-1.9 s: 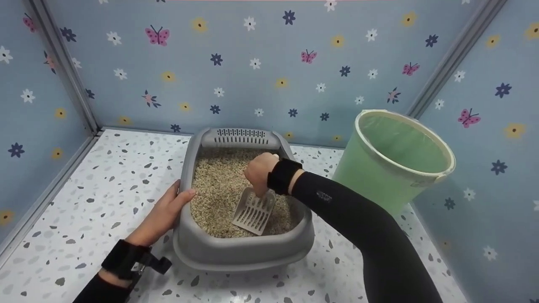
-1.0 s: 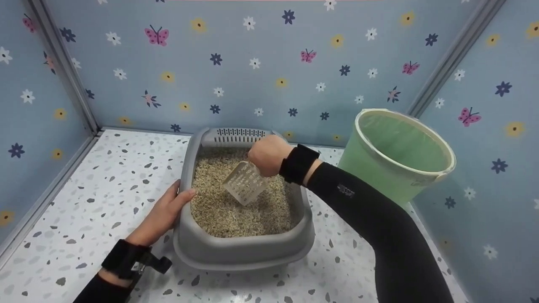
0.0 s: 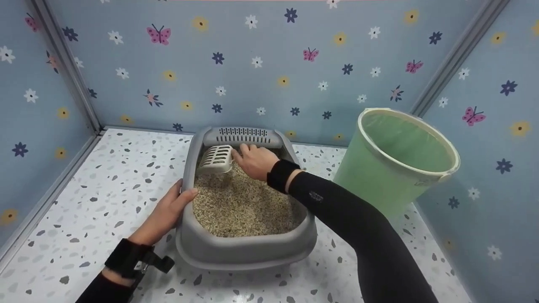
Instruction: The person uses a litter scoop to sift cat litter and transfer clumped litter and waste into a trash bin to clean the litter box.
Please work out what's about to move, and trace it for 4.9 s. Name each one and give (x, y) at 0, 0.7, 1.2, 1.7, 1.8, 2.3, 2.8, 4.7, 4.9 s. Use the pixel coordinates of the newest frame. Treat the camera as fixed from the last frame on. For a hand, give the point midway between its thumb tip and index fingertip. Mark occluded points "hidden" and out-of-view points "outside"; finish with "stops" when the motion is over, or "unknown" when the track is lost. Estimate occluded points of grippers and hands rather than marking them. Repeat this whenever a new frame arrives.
white slotted litter scoop: (218, 158) (217, 154) (223, 161) (239, 174) (233, 165) (228, 157) (238, 171) (258, 159) (257, 156)
right hand: (231, 152) (228, 151) (232, 157) (251, 172) (246, 166) (238, 152) (258, 181) (273, 159) (272, 159)

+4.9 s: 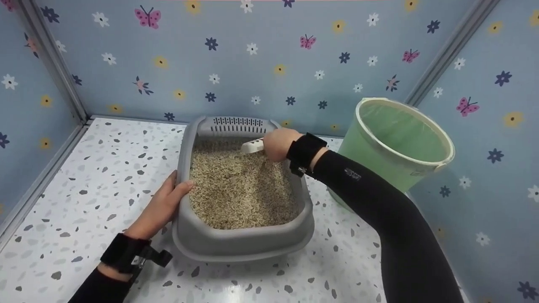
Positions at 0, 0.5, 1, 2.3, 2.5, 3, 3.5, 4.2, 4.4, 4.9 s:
white slotted litter scoop: (253, 146) (255, 149) (251, 154) (244, 145) (238, 142) (236, 156) (254, 148) (262, 154) (274, 158) (279, 162)
right hand: (269, 149) (266, 153) (267, 149) (257, 151) (248, 151) (252, 155) (268, 148) (273, 147) (278, 140) (285, 144)

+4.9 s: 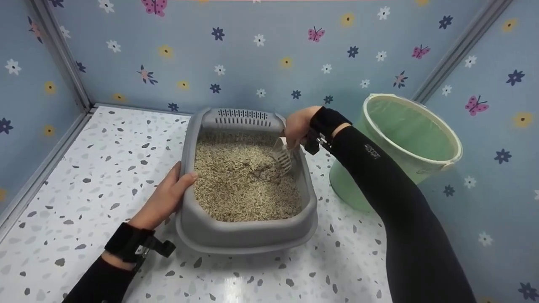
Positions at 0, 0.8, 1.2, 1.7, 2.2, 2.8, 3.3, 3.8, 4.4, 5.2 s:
white slotted litter scoop: (284, 157) (284, 164) (283, 167) (280, 166) (274, 168) (260, 161) (252, 153) (230, 156) (216, 154) (234, 137)
right hand: (291, 138) (282, 143) (287, 141) (276, 147) (279, 145) (272, 145) (264, 142) (239, 152) (230, 153) (250, 140)

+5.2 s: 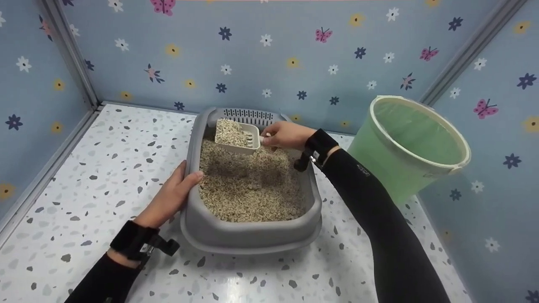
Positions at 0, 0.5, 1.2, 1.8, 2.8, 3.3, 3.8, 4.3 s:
white slotted litter scoop: (239, 137) (241, 132) (245, 133) (255, 137) (273, 144) (276, 151) (277, 155) (265, 158)
right hand: (256, 140) (257, 138) (261, 137) (273, 138) (289, 142) (292, 147) (291, 149) (287, 152)

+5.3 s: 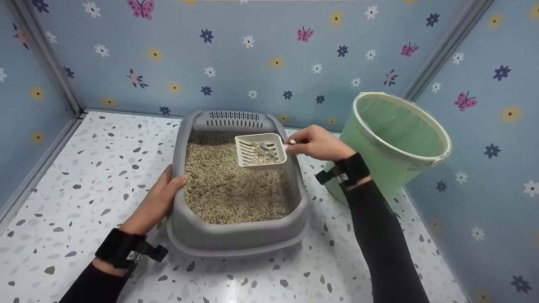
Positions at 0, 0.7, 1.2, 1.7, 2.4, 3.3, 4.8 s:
white slotted litter scoop: (262, 150) (265, 149) (262, 157) (253, 160) (264, 157) (260, 158) (353, 107)
small gray litter clump: (264, 151) (259, 156) (255, 160) (246, 163) (258, 160) (252, 161) (344, 109)
right hand: (276, 147) (279, 146) (278, 149) (275, 152) (281, 152) (281, 154) (372, 118)

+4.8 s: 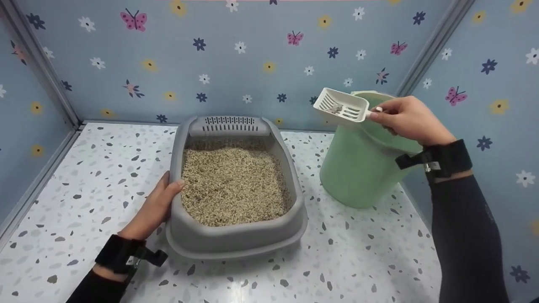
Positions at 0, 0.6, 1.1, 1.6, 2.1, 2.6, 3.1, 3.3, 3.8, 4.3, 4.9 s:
white slotted litter scoop: (344, 106) (373, 104) (379, 103) (379, 111) (375, 112) (378, 106) (358, 87) (334, 90) (271, 123) (244, 151) (237, 159)
small gray litter clump: (335, 109) (364, 106) (371, 106) (369, 119) hidden hidden hidden hidden hidden hidden hidden
right hand: (362, 116) (388, 115) (393, 118) (396, 120) (403, 124) (408, 120) (378, 106) (356, 108) (294, 134) (265, 152) (255, 157)

